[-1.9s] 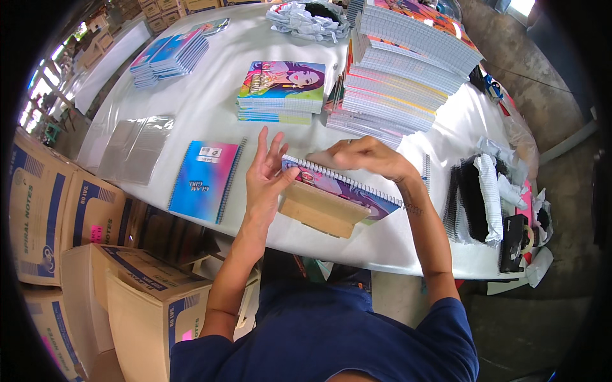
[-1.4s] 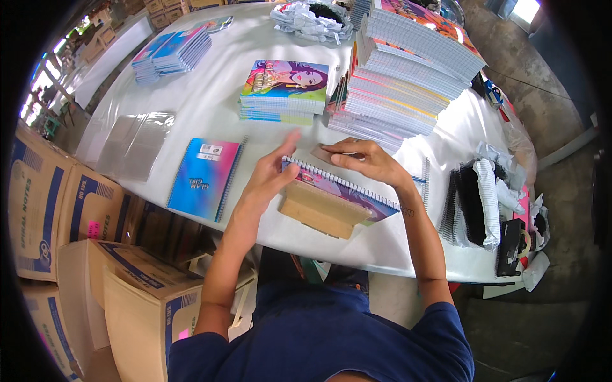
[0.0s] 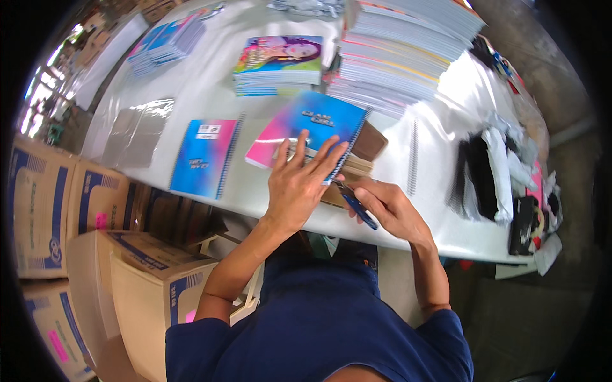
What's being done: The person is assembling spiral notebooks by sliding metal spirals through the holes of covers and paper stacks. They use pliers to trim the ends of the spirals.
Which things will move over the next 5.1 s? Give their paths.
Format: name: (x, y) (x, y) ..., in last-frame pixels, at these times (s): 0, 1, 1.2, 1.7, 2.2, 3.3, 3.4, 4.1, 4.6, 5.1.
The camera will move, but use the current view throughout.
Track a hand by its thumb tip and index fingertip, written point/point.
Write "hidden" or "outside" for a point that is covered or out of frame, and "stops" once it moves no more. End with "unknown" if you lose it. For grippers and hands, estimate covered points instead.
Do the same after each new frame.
Glam Girl notebook: (308, 134) (202, 155) stops
Glam Girl notebook: (279, 54) (277, 53) (281, 57) (287, 87) (355, 142) (324, 159) (326, 159) (332, 158) stops
blue-handled pliers: (354, 202) (414, 150) (428, 160) stops
black metal spiral: (348, 146) hidden hidden hidden hidden (230, 155) stops
black metal spiral: (413, 158) (413, 158) (413, 158) (413, 158) (413, 158) (413, 158) (413, 158) (418, 174) (420, 185) (419, 193)
left hand: (330, 173)/(339, 138) (279, 86)/(277, 54) (278, 81)/(282, 60) (278, 129)/(284, 99) (295, 120)/(313, 102) (290, 174)/(274, 127) (280, 167)/(260, 118) (378, 175)/(391, 140) (380, 175)/(390, 144) (384, 178)/(392, 152)
right hand: (355, 199)/(346, 197) (426, 146)/(428, 135) (432, 149)/(433, 138) (316, 82)/(313, 85) (393, 176)/(400, 162) (362, 198)/(364, 167) (383, 170)/(380, 153) (404, 170)/(402, 159) (399, 181)/(396, 169) (394, 184)/(396, 172)

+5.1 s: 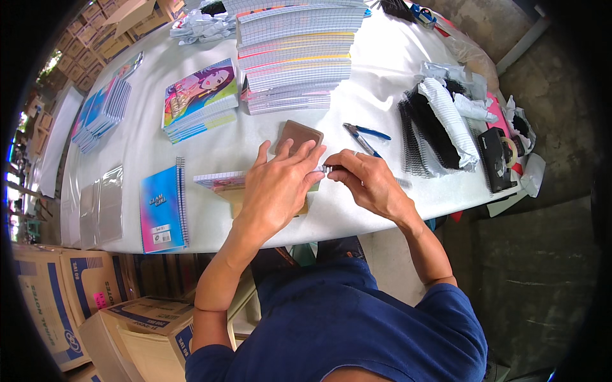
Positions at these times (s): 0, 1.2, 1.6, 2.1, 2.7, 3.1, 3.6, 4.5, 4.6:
brown rubbing pad: (299, 138) (297, 144) (317, 150) (322, 152) (324, 151) (314, 137) (291, 144) (265, 137) (257, 154)
black metal spiral: (363, 175) (349, 176) (346, 162) (342, 166) (330, 171) (316, 163) (312, 167) (269, 165) (258, 170)
left hand: (320, 175)/(320, 146) (330, 195)/(335, 144) (314, 178)/(297, 111) (309, 178)/(292, 114) (296, 178)/(274, 116) (280, 178)/(257, 117) (264, 179)/(235, 120) (233, 173)/(188, 145) (231, 172)/(191, 145)
right hand: (333, 177)/(330, 164) (312, 154)/(295, 144) (335, 150)/(320, 145) (333, 153)/(318, 149) (344, 138)/(318, 142) (311, 137)/(289, 142) (284, 148)/(272, 147) (259, 138)/(256, 142) (255, 139)/(254, 141)

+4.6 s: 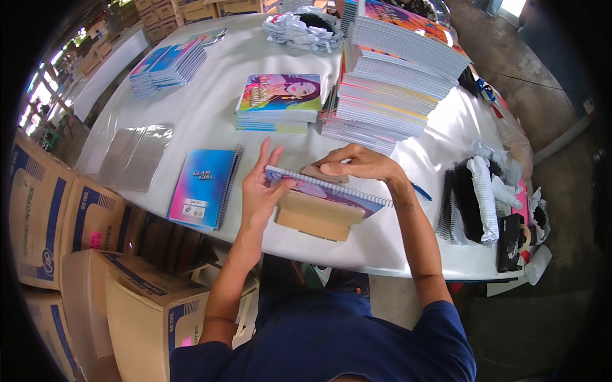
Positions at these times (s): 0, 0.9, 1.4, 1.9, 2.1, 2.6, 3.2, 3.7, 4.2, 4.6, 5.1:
Glam Girl notebook: (325, 194) (327, 192) (328, 186) (307, 173) (303, 172) (297, 176) (240, 150) (200, 189) (205, 190) (197, 187) (197, 187)
Glam Girl notebook: (279, 93) (279, 93) (279, 93) (279, 93) (279, 93) (279, 93) (279, 93) (279, 93) (279, 93) (280, 94) (277, 125)
brown rubbing pad: (323, 173) (305, 160) (345, 165) (347, 171) stops
blue-handled pliers: (420, 191) (420, 191) (420, 191) (399, 203) (365, 235) (356, 224) (401, 187) stops
black metal spiral: (342, 190) (327, 183) (330, 177) (349, 187) (349, 185) (326, 180) (206, 137) (165, 201) (173, 187) stops
left hand: (296, 180)/(266, 138) (283, 174)/(267, 135) (285, 155)/(297, 139) (333, 219)/(333, 183) (325, 211)/(332, 178) (293, 192)/(301, 161) (165, 179)/(174, 140) (171, 189)/(173, 175) (213, 198)/(221, 172) (277, 118)/(281, 95) (264, 150)/(259, 121)
right hand: (334, 161)/(325, 161) (311, 145)/(310, 162) (347, 182)/(347, 160) (392, 216)/(396, 198) (356, 244)/(358, 219) (363, 226)/(353, 212) (300, 187)/(325, 123) (234, 224)/(218, 215) (314, 218)/(308, 210) (328, 190)/(324, 185) (303, 122)/(301, 119)

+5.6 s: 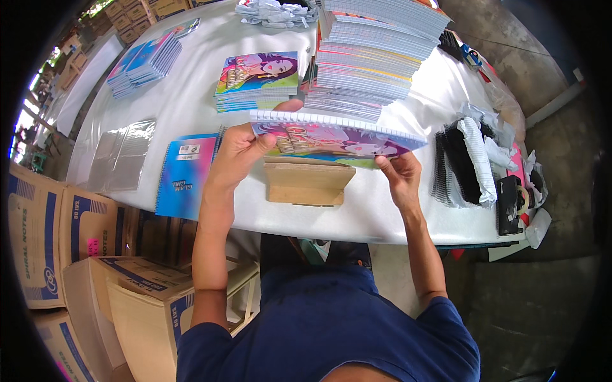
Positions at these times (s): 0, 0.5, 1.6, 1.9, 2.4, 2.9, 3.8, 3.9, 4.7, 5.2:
Glam Girl notebook: (337, 141) (324, 141) (350, 155) (350, 155) (350, 155) (350, 155) (326, 159) (326, 160) (319, 161) (317, 157)
brown rubbing pad: (334, 140) (334, 140) (334, 140) (334, 140) (334, 140) (334, 140) (334, 140) (334, 140) (330, 141) (390, 148)
black metal spiral: hidden hidden hidden hidden (438, 148) (409, 163) (398, 161) (397, 162) (382, 175) (397, 181)
left hand: (269, 138)/(285, 122) (266, 138)/(279, 116) (244, 159)/(207, 132) (234, 157)/(202, 129) (271, 144)/(258, 105) (342, 158)/(356, 120) (358, 167)/(368, 137) (358, 168)/(370, 140) (372, 188)/(388, 148) (354, 171)/(360, 113)
right hand: (374, 156)/(374, 141) (367, 161)/(365, 144) (435, 144)/(436, 144) (441, 139)/(446, 140) (441, 134)/(444, 135) (420, 142)/(425, 137) (378, 161)/(378, 151) (379, 166)/(378, 156) (338, 156)/(328, 138) (417, 150)/(385, 143)

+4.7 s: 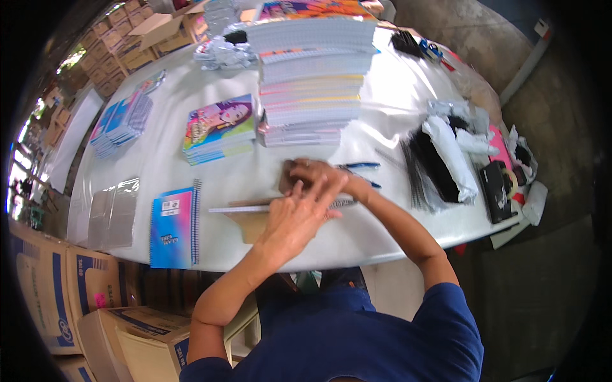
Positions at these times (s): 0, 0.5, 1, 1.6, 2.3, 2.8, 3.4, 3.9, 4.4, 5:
Glam Girl notebook: (268, 208) (263, 206) (263, 207) (267, 204) (269, 204) (272, 199) (272, 200) (266, 194) (254, 198) (247, 192)
brown rubbing pad: (295, 177) (341, 176) (326, 175) (289, 183) (272, 180) (265, 171) (247, 180) (302, 173) stops
blue-handled pliers: (361, 173) (361, 173) (361, 173) (361, 173) (361, 173) (361, 173) (361, 173) (361, 173) (323, 220) (298, 233)
black metal spiral: (342, 202) (355, 206) (355, 200) (339, 188) (303, 191) (280, 190) (274, 191) (263, 184) (288, 196) (281, 194)
left hand: (336, 217)/(343, 175) (314, 205)/(302, 150) (299, 205)/(289, 150) (282, 206)/(263, 147) (255, 205)/(223, 154) (236, 202)/(194, 174) (232, 202)/(201, 175) (218, 191)/(230, 172) (281, 215)/(272, 187) (274, 214)/(265, 186)
right hand: (305, 189)/(293, 174) (368, 172)/(338, 171) (356, 163)/(328, 168) (315, 163)/(298, 172) (294, 155)/(283, 170) (275, 158)/(266, 173) (252, 169)/(258, 181) (322, 186)/(314, 163) (325, 226)/(318, 206) (307, 231)/(298, 230)

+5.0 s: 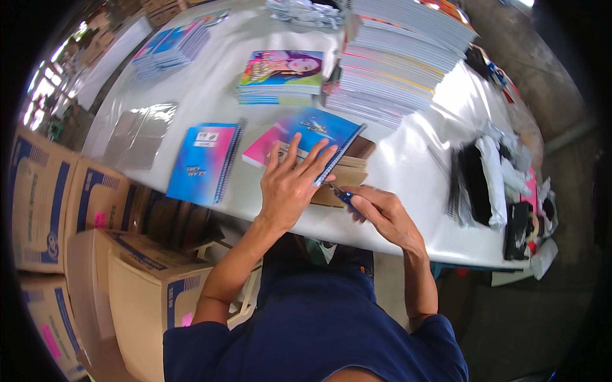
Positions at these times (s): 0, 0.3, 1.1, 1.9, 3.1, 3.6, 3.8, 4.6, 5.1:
Glam Girl notebook: (304, 141) (222, 111) (198, 163) stops
Glam Girl notebook: (281, 69) (281, 69) (281, 72) (321, 121) (327, 157) (319, 157) (318, 157) (319, 165) (319, 160)
brown rubbing pad: (361, 148) (361, 148) (361, 148) (361, 148) (361, 148) (361, 148) (361, 148) (350, 142) (404, 155)
blue-handled pliers: (346, 199) (407, 157) (409, 167) stops
black metal spiral: (339, 155) (224, 112) hidden hidden (239, 159) hidden hidden hidden hidden
black metal spiral: hidden hidden hidden hidden (436, 157) (417, 169) (416, 169) (397, 187) (408, 180)
left hand: (324, 173)/(328, 141) (211, 152)/(201, 124) (287, 94)/(287, 72) (253, 111)/(269, 96) (264, 147)/(228, 113) (373, 166)/(383, 136) (373, 165)/(384, 138) (388, 195)/(396, 156) (370, 175)/(378, 115)
right hand: (355, 199)/(343, 196) (408, 162)/(410, 151) (399, 154)/(402, 141) (371, 139)/(372, 123) (435, 157)/(437, 154) (390, 164)/(389, 154) (396, 166)/(394, 156) (352, 161)/(348, 143) (435, 161)/(407, 156)

